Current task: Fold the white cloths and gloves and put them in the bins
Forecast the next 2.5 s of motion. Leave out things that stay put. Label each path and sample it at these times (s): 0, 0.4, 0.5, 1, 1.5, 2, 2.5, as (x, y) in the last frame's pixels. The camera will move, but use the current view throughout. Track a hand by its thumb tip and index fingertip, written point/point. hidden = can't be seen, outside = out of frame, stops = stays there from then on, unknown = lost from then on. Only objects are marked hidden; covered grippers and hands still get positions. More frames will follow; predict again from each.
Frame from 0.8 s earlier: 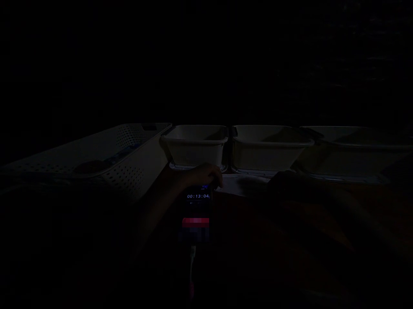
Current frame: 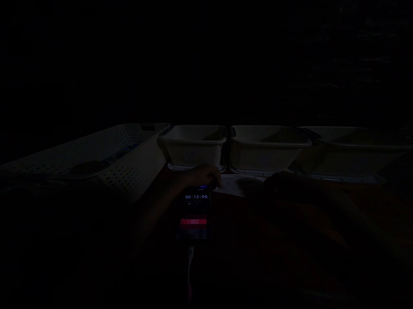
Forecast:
white glove: (245, 185) (245, 184) (244, 182) (243, 179) (244, 177) stops
left hand: (212, 181)/(221, 186) (213, 180)/(221, 186) (213, 181)/(222, 186) (220, 185)/(223, 186) (224, 192)/(225, 185) (222, 181)/(226, 178) (224, 169)/(226, 168)
right hand: (275, 192)/(271, 196) (273, 187)/(268, 190) (271, 184)/(267, 186) (271, 178)/(266, 175) (270, 174)/(267, 172) (270, 173)/(266, 171) (262, 174)/(252, 169)

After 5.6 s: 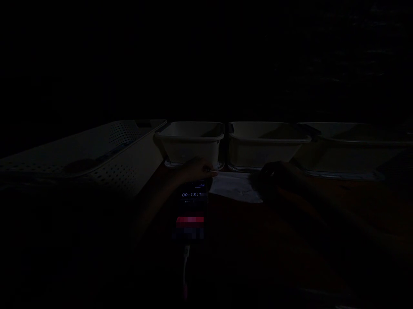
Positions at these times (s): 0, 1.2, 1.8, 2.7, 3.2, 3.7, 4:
left hand: (218, 175)/(210, 176) (215, 174)/(213, 170) (217, 183)/(218, 181) stops
right hand: (270, 178)/(264, 177) (268, 179)/(263, 180) (252, 183)/(251, 184) (253, 183)/(247, 182) unknown

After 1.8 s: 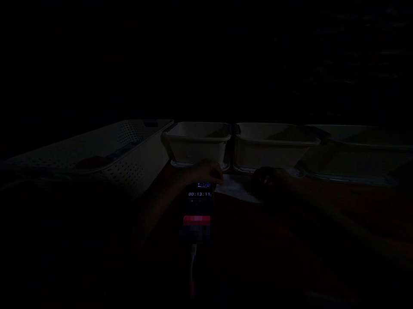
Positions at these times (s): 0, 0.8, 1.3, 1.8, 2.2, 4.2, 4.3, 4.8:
left hand: (223, 184)/(223, 182) (223, 186)/(224, 182) (223, 186)/(224, 182) (223, 187)/(224, 182) (223, 185)/(224, 182) (208, 181)/(222, 190) stops

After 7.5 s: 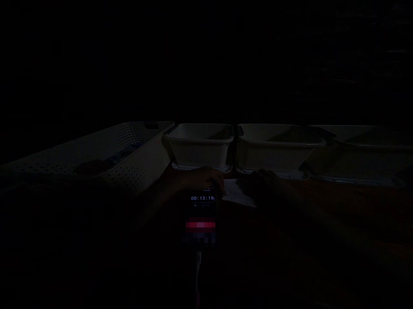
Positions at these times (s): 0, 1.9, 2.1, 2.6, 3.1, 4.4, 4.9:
white glove: (247, 191) (255, 193) (255, 194) (254, 193) stops
right hand: (253, 191)/(249, 182) (282, 180)/(282, 182) (283, 181)/(283, 182) (269, 181)/(264, 180) (269, 185)/(266, 186) unknown

